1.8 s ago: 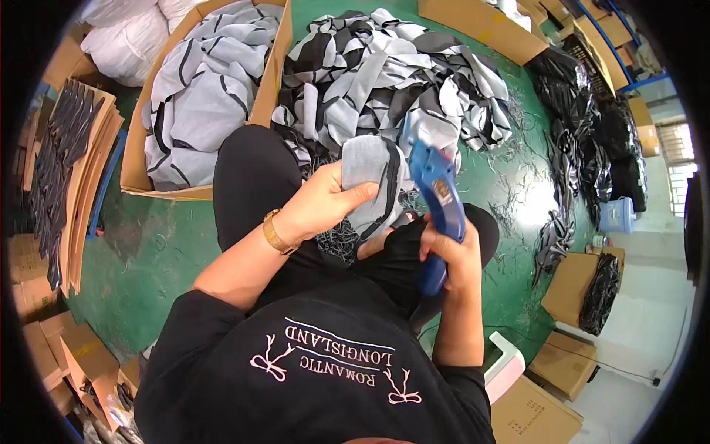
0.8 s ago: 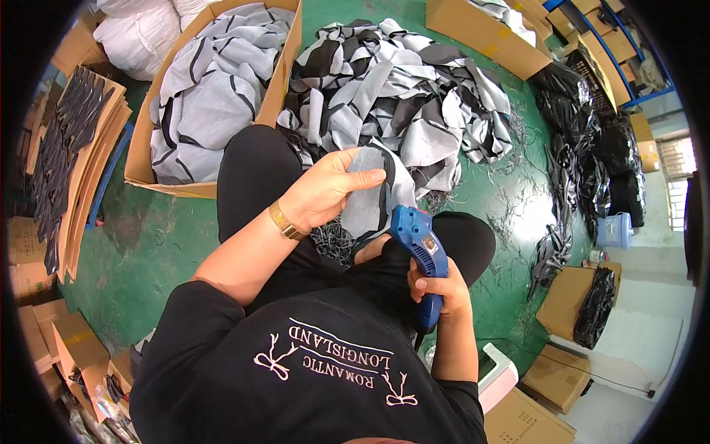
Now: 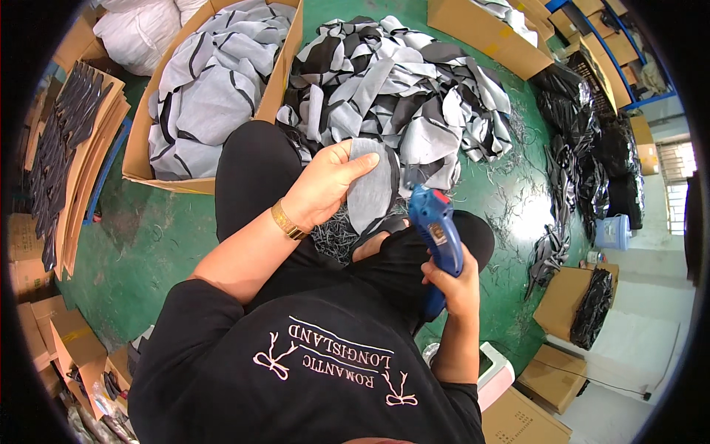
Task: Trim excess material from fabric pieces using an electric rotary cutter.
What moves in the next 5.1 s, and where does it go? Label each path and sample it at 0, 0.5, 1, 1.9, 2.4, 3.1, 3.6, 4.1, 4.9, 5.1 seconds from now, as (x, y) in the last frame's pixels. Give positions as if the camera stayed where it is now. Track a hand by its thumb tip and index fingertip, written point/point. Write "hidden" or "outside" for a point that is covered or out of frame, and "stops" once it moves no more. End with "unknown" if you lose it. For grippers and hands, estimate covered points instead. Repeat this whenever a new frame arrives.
blue electric cutter: (439, 235) (426, 247) (428, 240) (429, 241) (431, 245) (444, 194) (398, 205) (434, 207) (449, 221) (432, 239)
gray fabric piece with black stripe: (374, 186) (374, 182) (378, 181) (379, 190) (374, 190) (398, 195) (371, 226) (386, 201) (374, 167) (375, 157)
left hand: (375, 156)/(385, 154) (376, 158)/(385, 152) (382, 169)/(389, 160) (384, 181)/(387, 168) (368, 202)/(374, 198) (392, 225)/(396, 217) (363, 200)/(363, 219) (351, 155)/(373, 157) (371, 156)/(380, 153) (383, 162)/(387, 151)
right hand: (425, 267)/(433, 249) (416, 279)/(424, 260) (419, 275)/(429, 255) (417, 276)/(424, 253) (422, 285)/(422, 260) (422, 229)/(434, 211) (397, 244)/(411, 213) (423, 244)/(436, 218) (433, 258)/(438, 239) (421, 274)/(426, 254)

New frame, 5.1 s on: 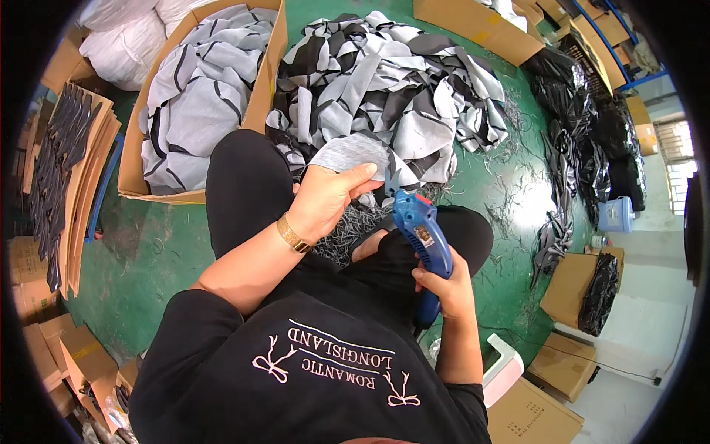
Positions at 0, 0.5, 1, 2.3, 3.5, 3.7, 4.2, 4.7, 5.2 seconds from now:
blue electric cutter: (426, 236) (432, 233) (437, 234) (432, 254) (418, 182) (438, 211) (430, 234) (433, 219) (483, 177)
gray fabric piece with black stripe: (361, 158) (367, 162) (372, 179) (377, 172) (376, 206) (372, 189) (365, 208) (364, 220) (182, 80)
left hand: (369, 163)/(372, 150) (383, 175)/(386, 158) (376, 196)/(391, 186) (382, 181)/(391, 165) (379, 180)/(388, 181) (370, 174)/(378, 166) (370, 187)/(377, 181) (367, 201)/(378, 193) (143, 112)/(149, 105)
right hand: (416, 273)/(421, 252) (422, 274)/(425, 253) (428, 273)/(430, 255) (430, 290)/(421, 273) (405, 220)/(414, 203) (426, 247)/(429, 227) (427, 271)/(427, 250) (426, 258)/(425, 238) (471, 204)/(463, 190)

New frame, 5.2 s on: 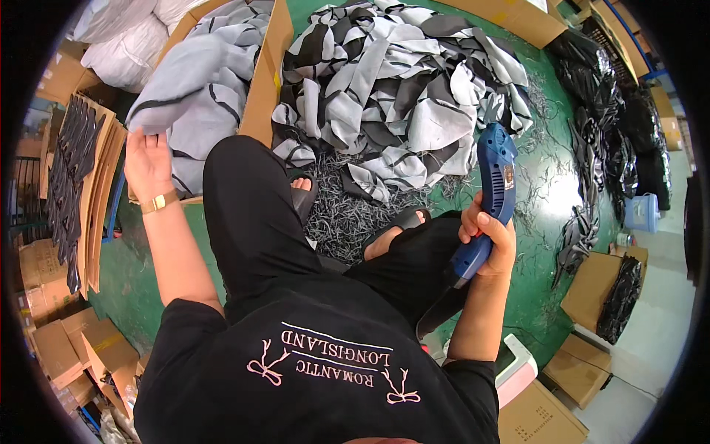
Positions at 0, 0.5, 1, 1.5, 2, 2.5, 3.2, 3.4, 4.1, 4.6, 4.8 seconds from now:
blue electric cutter: (498, 183) (492, 166) (496, 178) (479, 162) (419, 170) (438, 167) (416, 214) (421, 238) (407, 243) (436, 202) (438, 202)
gray fabric piece with black stripe: (180, 84) (188, 108) stops
gray fabric piece with black stripe: (368, 182) (368, 182) (367, 192) (401, 129) (373, 171) (385, 197) (344, 198) (345, 208) (347, 224) (364, 230) (366, 218)
left hand: (138, 126)/(145, 118) (370, 142)/(370, 142) (357, 181)/(352, 184) (390, 142)/(386, 143) (357, 140)/(373, 148) (375, 233)/(379, 219) (343, 204)/(358, 158) (342, 218)/(360, 166) (345, 235)/(370, 185) (351, 246)/(376, 213) (355, 235)/(374, 193)
right hand: (482, 215)/(476, 196) (484, 196)/(472, 183) (488, 197)/(477, 195) (467, 192)/(461, 180) (401, 210)/(415, 182) (413, 202)/(424, 189) (406, 251)/(423, 227) (422, 273)/(440, 247) (409, 279)/(428, 255) (416, 235)/(430, 222) (419, 236)/(431, 222)

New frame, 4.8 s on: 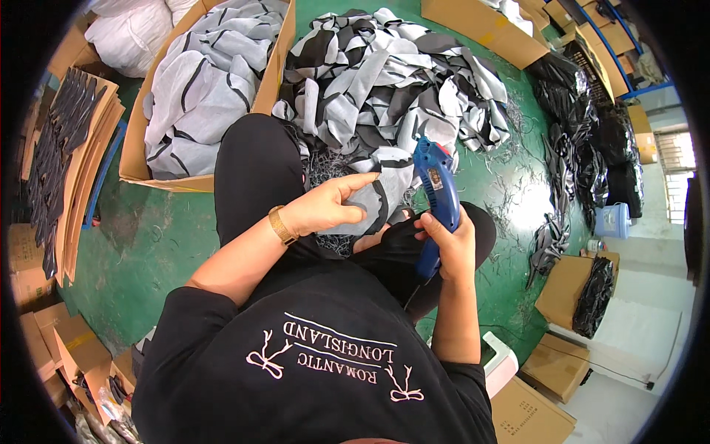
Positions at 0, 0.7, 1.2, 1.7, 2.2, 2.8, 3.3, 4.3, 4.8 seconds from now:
blue electric cutter: (438, 186) (422, 171) (413, 173) (430, 205) (421, 218) (428, 216) stops
gray fabric piece with black stripe: (377, 198) (384, 179) (377, 175) (355, 139) (362, 134) (361, 137) (372, 151) (365, 144) (369, 175)
left hand: (364, 214)/(379, 179) (387, 190)/(401, 181) (386, 183)/(396, 179) (359, 145)/(365, 145) (377, 148)/(378, 157) (377, 163)/(378, 154) (373, 182)/(378, 174) (369, 148)/(370, 133) (372, 157)/(377, 137)
right hand: (423, 214)/(430, 205) (395, 207)/(419, 185) (389, 217)/(415, 190) (417, 239)/(425, 218) (409, 251)/(418, 235) (416, 252)/(424, 231) stops

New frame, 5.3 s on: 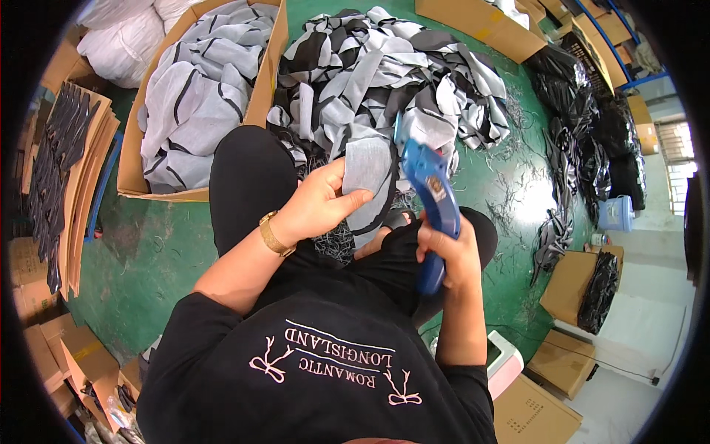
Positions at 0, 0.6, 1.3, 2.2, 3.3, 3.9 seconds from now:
blue electric cutter: (435, 193) (431, 175) (420, 228) (430, 232) (448, 219) (428, 227)
gray fabric piece with black stripe: (369, 183) (360, 183) (356, 198) (365, 193) (368, 181) (371, 174)
left hand: (369, 195)/(378, 172) (369, 150)/(378, 140) (378, 151)/(389, 145) (384, 153)/(389, 144) (379, 162)/(386, 136) (372, 152)/(377, 141)
right hand: (422, 232)/(423, 215) (420, 216)/(417, 200) (415, 269)/(406, 249) (430, 271)/(419, 255) (442, 255)/(433, 238) (420, 265)/(427, 243)

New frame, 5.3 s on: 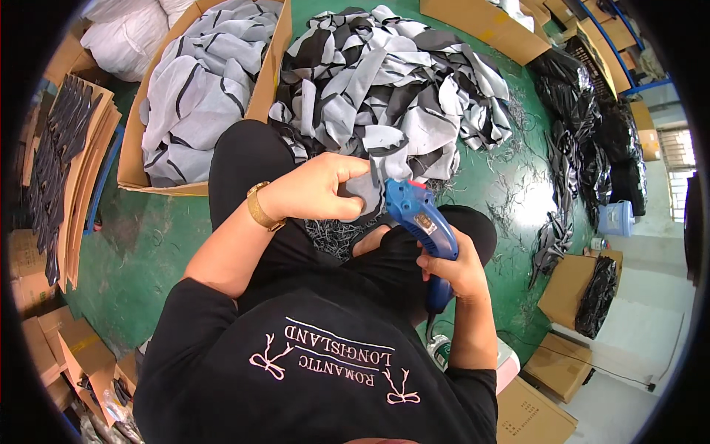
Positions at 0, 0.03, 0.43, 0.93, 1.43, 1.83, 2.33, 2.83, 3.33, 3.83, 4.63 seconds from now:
blue electric cutter: (426, 224) (427, 220) (414, 170) (439, 181) (428, 228) (430, 226) (433, 221) (436, 222) (448, 174) (441, 176) (436, 230)
gray fabric piece with black stripe: (372, 183) (372, 186) (377, 212) (372, 157) (366, 140) (366, 143) (370, 149) (369, 157) (386, 178) (382, 186) (369, 156)
left hand: (356, 203)/(373, 191) (356, 203)/(373, 191) (383, 199)/(397, 188) (368, 139)/(382, 139) (383, 150)/(385, 138) (383, 155)/(386, 143) (382, 165)/(389, 151) (371, 169)/(385, 158) (374, 190)/(395, 175) (388, 164)/(394, 162) (382, 170)/(382, 162)
right hand: (420, 262)/(420, 239) (419, 258)/(420, 236) (396, 216)/(414, 192) (422, 218)/(432, 201) (418, 264)/(425, 245) (419, 264)/(426, 242) (422, 261)/(426, 241) (426, 263)/(427, 243) (431, 215)/(435, 200) (424, 216)/(434, 193) (429, 266)/(436, 241)

